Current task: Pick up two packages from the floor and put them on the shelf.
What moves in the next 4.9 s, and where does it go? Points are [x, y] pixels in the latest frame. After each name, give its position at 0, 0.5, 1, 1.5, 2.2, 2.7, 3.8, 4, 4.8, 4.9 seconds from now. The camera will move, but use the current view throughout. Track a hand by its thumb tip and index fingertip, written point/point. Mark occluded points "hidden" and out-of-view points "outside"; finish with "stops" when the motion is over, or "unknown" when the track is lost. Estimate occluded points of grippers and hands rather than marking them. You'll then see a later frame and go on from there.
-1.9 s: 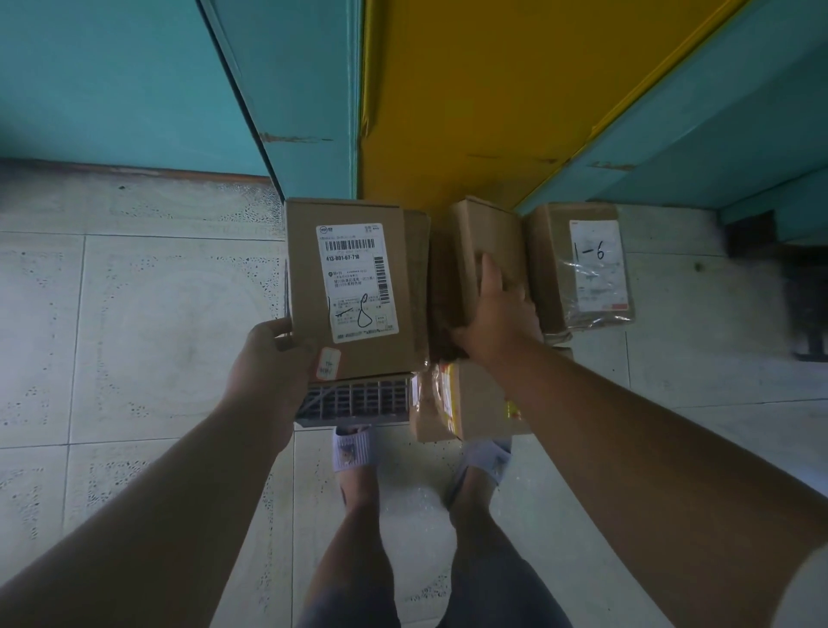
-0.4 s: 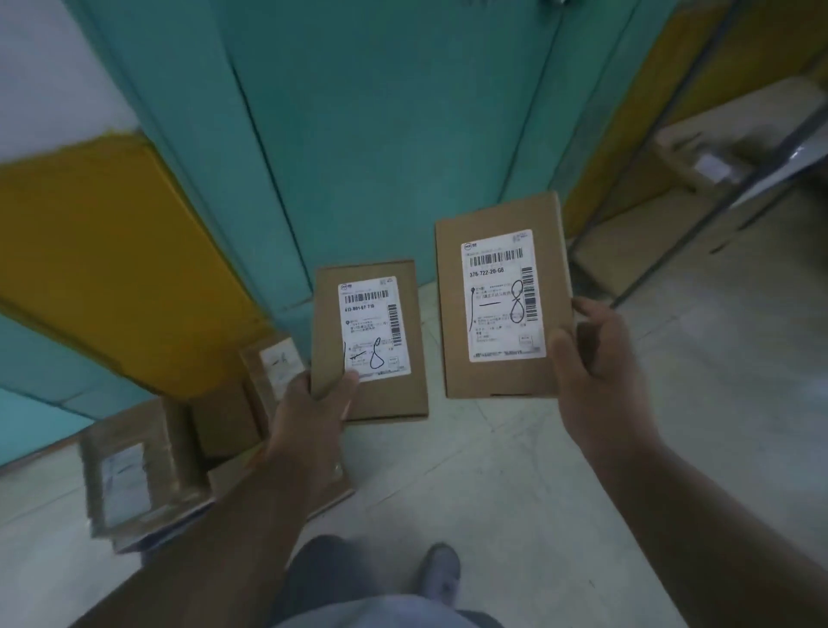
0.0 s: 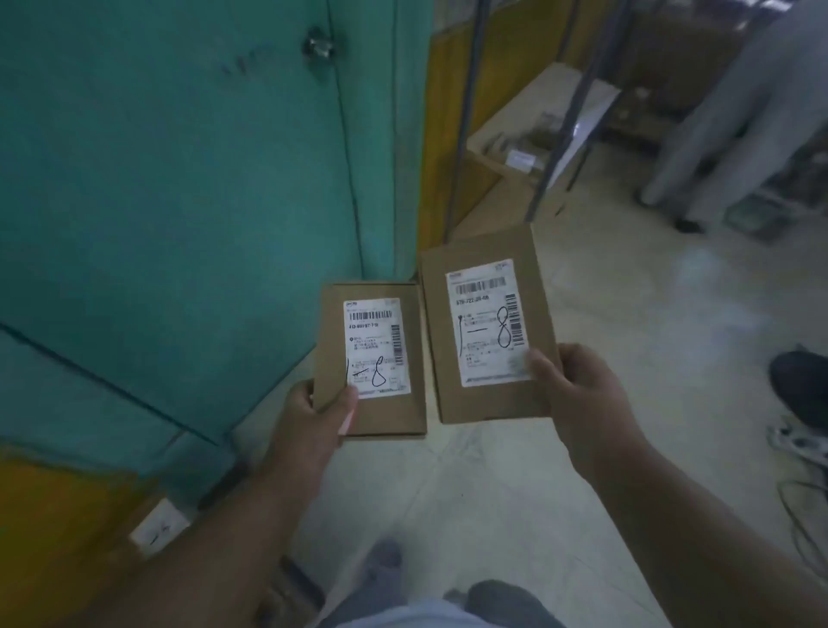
small flat cardboard box marked 1-8 with a small sticker: [373, 359] [565, 282] [612, 216] [685, 168] [637, 135] [652, 156] [519, 257] [500, 247] [490, 256] [490, 256]
flat cardboard box marked 1-8: [489, 324] [731, 246] [776, 124] outside [734, 48] [684, 82] [538, 220] [523, 219] [509, 235] [513, 235]
left hand: [358, 379]/[342, 379] [554, 299]/[538, 285] [607, 214]/[594, 212] [687, 168]/[676, 168] [649, 134]/[640, 136] [675, 154]/[669, 162] [537, 257]/[521, 265] [515, 253]/[507, 255] [541, 261]/[531, 261] [551, 260]/[542, 259]
right hand: [530, 351]/[530, 356] [748, 290]/[739, 299] [784, 174]/[778, 177] outside/[826, 132] [740, 72]/[733, 77] [690, 90]/[682, 92] [541, 216]/[544, 221] [530, 215]/[530, 221] [517, 232]/[515, 234] [523, 235]/[519, 228]

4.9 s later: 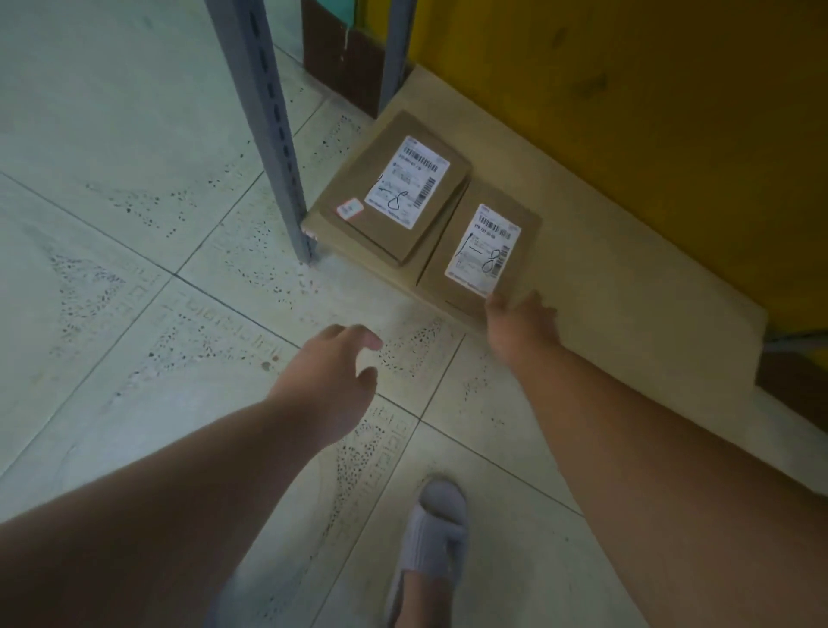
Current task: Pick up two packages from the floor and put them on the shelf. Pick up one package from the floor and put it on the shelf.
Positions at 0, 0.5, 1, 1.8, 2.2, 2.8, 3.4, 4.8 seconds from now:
left hand: [368, 358]/[378, 332] outside unknown

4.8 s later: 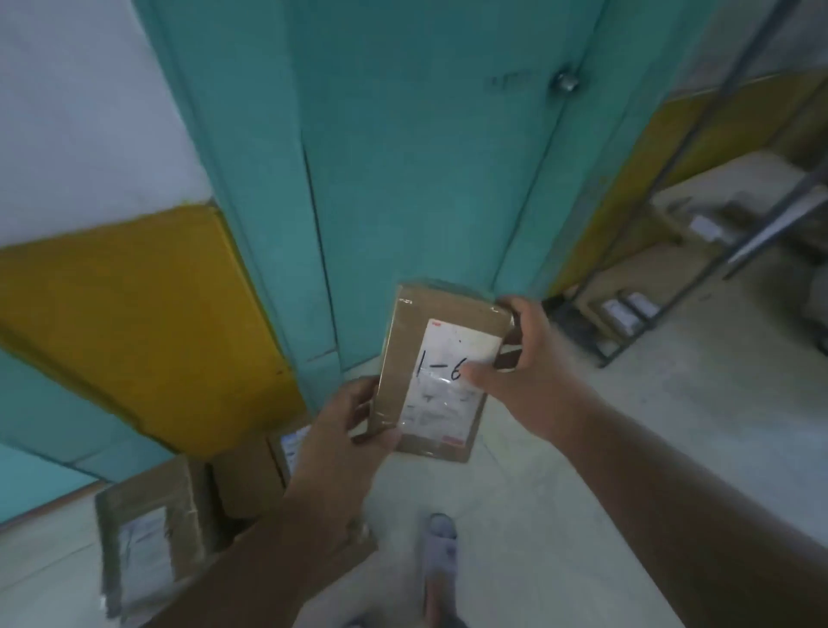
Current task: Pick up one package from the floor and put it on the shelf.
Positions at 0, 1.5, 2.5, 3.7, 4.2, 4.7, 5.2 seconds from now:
taped cardboard box marked 1-6: [440, 373] outside outside outside outside hidden hidden
left hand: [402, 428]/[392, 385] outside outside outside outside outside outside
right hand: [460, 369]/[491, 300] outside outside outside outside outside outside

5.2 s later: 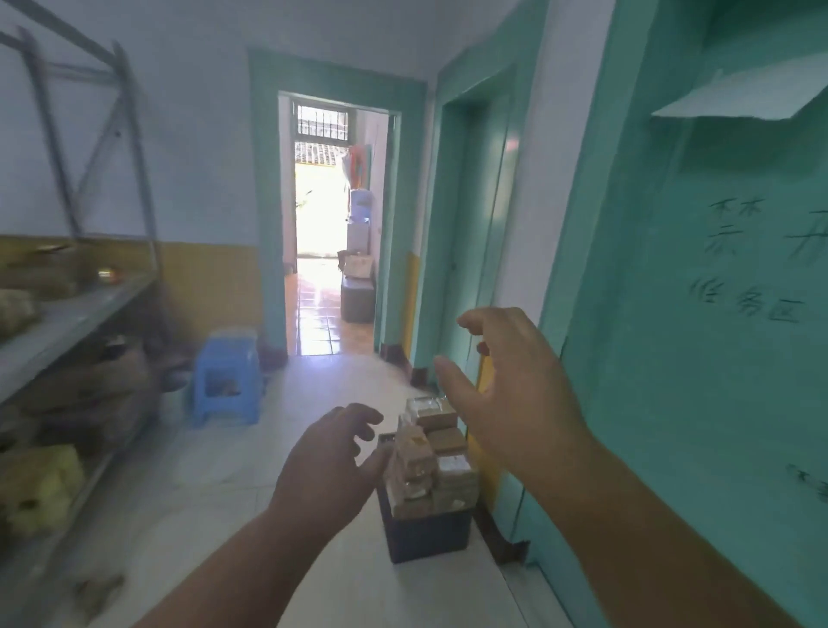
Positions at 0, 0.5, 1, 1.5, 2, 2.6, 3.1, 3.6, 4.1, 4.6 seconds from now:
cardboard box marked 1-7 with yellow and red tape: [414, 453] [414, 453] [414, 453] [414, 453] [414, 453] [422, 412] [444, 331] [440, 351] [426, 441] outside
left hand: [396, 446]/[386, 418] [369, 352]/[366, 340] [400, 336]/[400, 331] [410, 356]/[413, 356] [403, 421]/[408, 419] [409, 391]/[412, 388] [437, 315]/[430, 330] [421, 335]/[438, 341] [401, 422]/[419, 426] [462, 621]/outside
right hand: [434, 357]/[452, 314] [390, 299]/[401, 285] [423, 295]/[432, 286] [432, 323]/[442, 324] [430, 412]/[439, 415] [432, 408]/[443, 412] [443, 320]/[454, 312] [446, 330]/[454, 334] [422, 409]/[439, 403] outside

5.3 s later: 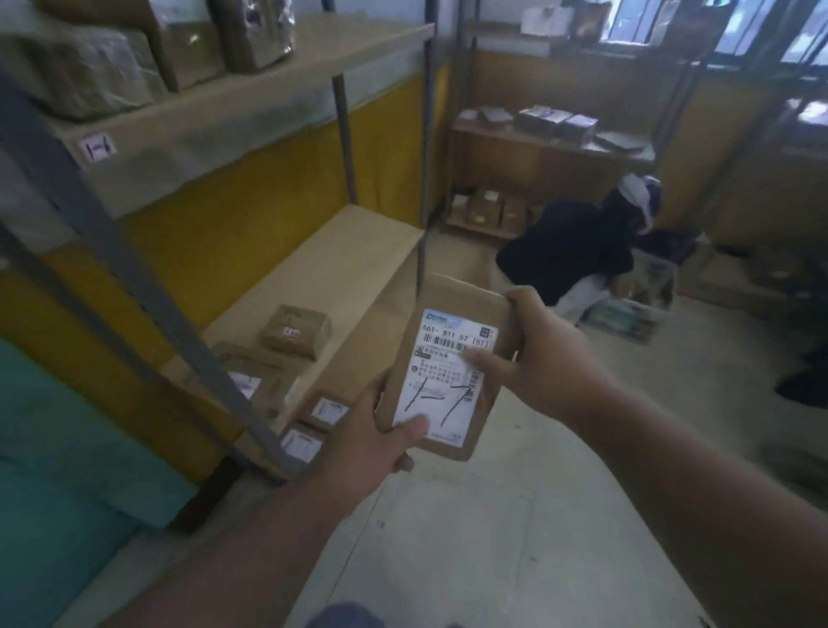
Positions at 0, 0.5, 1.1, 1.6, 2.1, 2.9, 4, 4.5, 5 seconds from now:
cardboard box marked 1-7 with yellow and red tape: [448, 366] [389, 248] [351, 259] [328, 289] [327, 273] hidden hidden hidden hidden
left hand: [424, 416]/[412, 381] [385, 281]/[376, 267] [366, 277]/[354, 286] [346, 302]/[332, 316] [354, 287]/[343, 302] [416, 592]/outside unknown
right hand: [463, 351]/[492, 302] [396, 232]/[405, 203] [348, 243]/[340, 229] [323, 276]/[317, 264] [329, 265]/[313, 250] [333, 515]/[271, 531] unknown

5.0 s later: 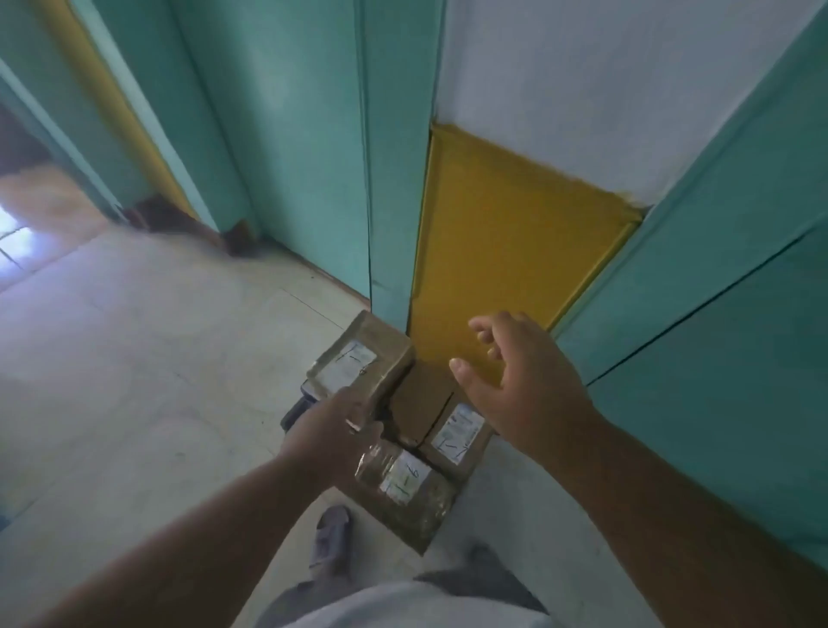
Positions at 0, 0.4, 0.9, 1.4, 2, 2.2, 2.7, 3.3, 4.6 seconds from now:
plain brown cardboard box marked 1-7: [419, 401] [419, 401] [420, 394] [431, 364] [477, 329] [570, 407] outside hidden hidden
left hand: [375, 424]/[367, 409] [399, 432]/[393, 425] [406, 416]/[401, 416] [371, 374]/[393, 399] [421, 347]/[426, 319] [467, 349]/[474, 368] outside unknown
right hand: [454, 361]/[469, 324] [439, 394]/[454, 377] [439, 385]/[453, 372] [462, 351]/[479, 350] [552, 300]/[564, 337] [735, 425]/[686, 475] unknown

